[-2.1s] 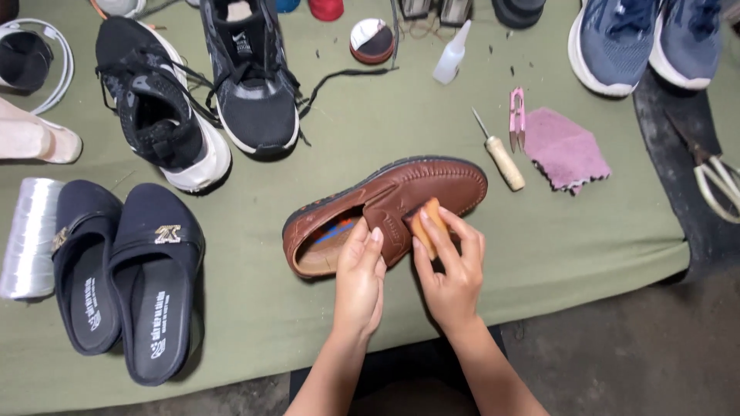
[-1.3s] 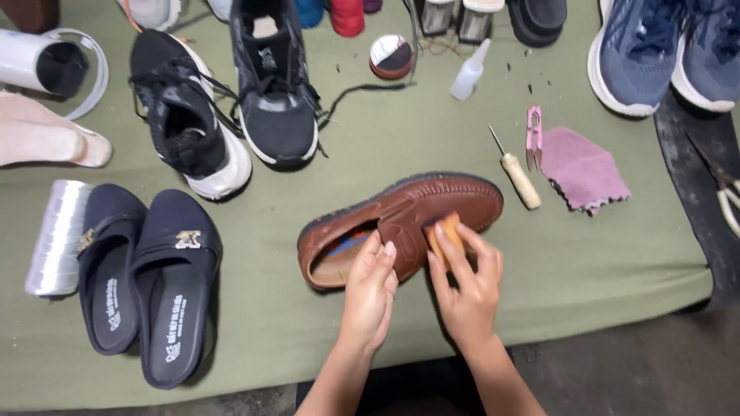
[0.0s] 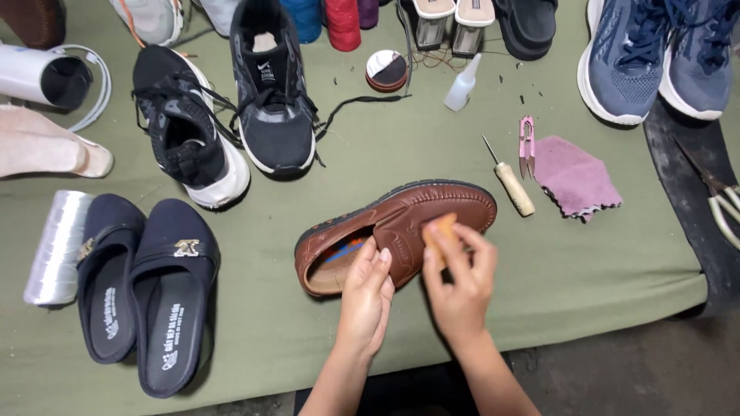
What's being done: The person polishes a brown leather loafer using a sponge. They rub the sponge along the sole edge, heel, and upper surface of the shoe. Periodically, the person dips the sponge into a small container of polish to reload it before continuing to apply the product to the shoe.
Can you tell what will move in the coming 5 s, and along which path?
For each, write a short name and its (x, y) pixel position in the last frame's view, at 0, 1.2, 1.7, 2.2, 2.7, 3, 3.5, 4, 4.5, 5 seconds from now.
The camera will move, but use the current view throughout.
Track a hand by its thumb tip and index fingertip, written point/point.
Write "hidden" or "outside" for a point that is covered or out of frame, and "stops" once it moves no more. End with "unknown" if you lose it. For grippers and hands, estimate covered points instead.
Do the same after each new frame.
brown leather loafer: (395, 235) (395, 235) (394, 234) (394, 234) (395, 235) (397, 234) (396, 235) (397, 234) (398, 233) (392, 220)
orange polishing sponge: (441, 235) (444, 242) (455, 234) (441, 231) (439, 236) (446, 229) (441, 226) (430, 219) (427, 224) (447, 237)
left hand: (390, 250)/(394, 220) (391, 249)/(396, 223) (388, 251)/(395, 228) (391, 250)/(398, 226) (390, 249)/(396, 225) (390, 251)/(396, 229) (391, 250)/(392, 222) (391, 251)/(394, 224) (391, 250)/(394, 223) (383, 226)/(390, 201)
right hand: (434, 248)/(435, 228) (434, 255)/(436, 229) (462, 254)/(450, 233) (436, 255)/(433, 228) (434, 259)/(427, 232) (449, 251)/(441, 224) (436, 246)/(428, 221) (428, 248)/(415, 223) (429, 253)/(412, 232) (463, 256)/(448, 235)

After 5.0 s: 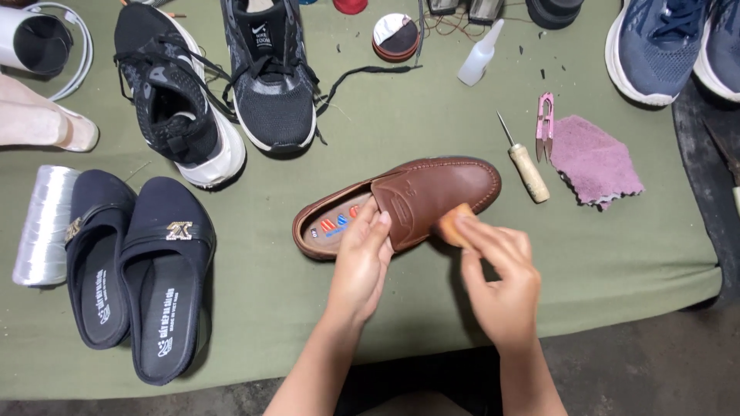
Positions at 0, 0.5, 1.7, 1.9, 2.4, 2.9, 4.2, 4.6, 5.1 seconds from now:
orange polishing sponge: (457, 226) (441, 218) (424, 225) (422, 222) (454, 222) (417, 213) (409, 215) (410, 223) (405, 207)
left hand: (388, 213)/(396, 185) (368, 188)/(392, 178) (357, 181)/(392, 172) (359, 182)/(392, 173) (366, 243)/(339, 195) (401, 236)/(376, 201) (400, 242)/(377, 195) stops
right hand: (473, 246)/(458, 224) (457, 241)/(441, 219) (442, 247)/(426, 225) (433, 247)/(411, 225) (464, 246)/(459, 219) (416, 235)/(412, 212) (402, 238)/(399, 211) (401, 244)/(400, 217) (399, 220)/(393, 204)

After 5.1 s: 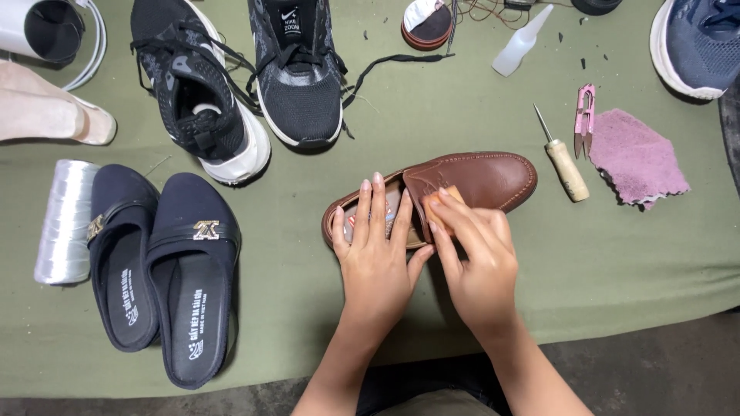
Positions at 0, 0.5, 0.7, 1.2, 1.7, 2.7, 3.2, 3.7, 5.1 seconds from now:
orange polishing sponge: (444, 208) (441, 212) (448, 232) (441, 208) (434, 185) (451, 231) (447, 197) (449, 187) (456, 167)
left hand: (433, 242)/(407, 194) (430, 245)/(408, 194) (431, 245)/(408, 194) (421, 247)/(410, 196) (418, 243)/(408, 201) (408, 246)/(404, 197) (414, 249)/(404, 199) (418, 239)/(405, 198) (408, 246)/(402, 202)
right hand: (437, 222)/(432, 205) (433, 239)/(429, 212) (443, 259)/(435, 237) (415, 177)/(406, 166) (425, 206)/(415, 190) (457, 260)/(437, 238) (446, 218)/(434, 192) (452, 209)/(437, 192) (464, 178)/(451, 164)

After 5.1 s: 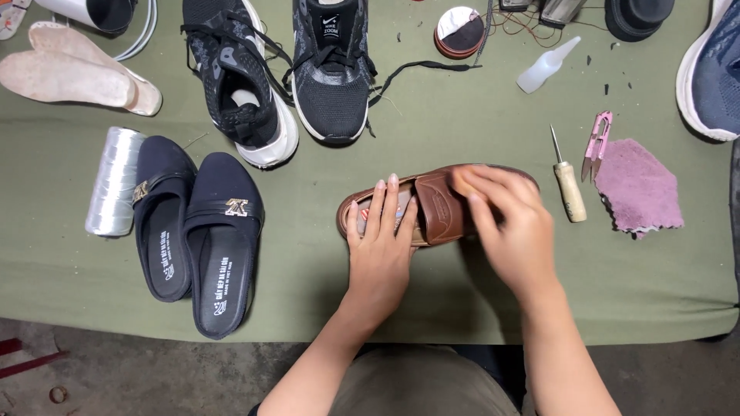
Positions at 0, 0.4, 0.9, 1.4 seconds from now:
orange polishing sponge: (466, 181) (470, 231) (475, 204) (476, 196)
left hand: (413, 241)/(413, 202) (390, 230)/(413, 200) (415, 225)/(413, 199) (389, 228)/(409, 199)
right hand: (471, 192)/(461, 178) (472, 248)/(458, 239) (472, 223)/(458, 213) (483, 213)/(474, 196)

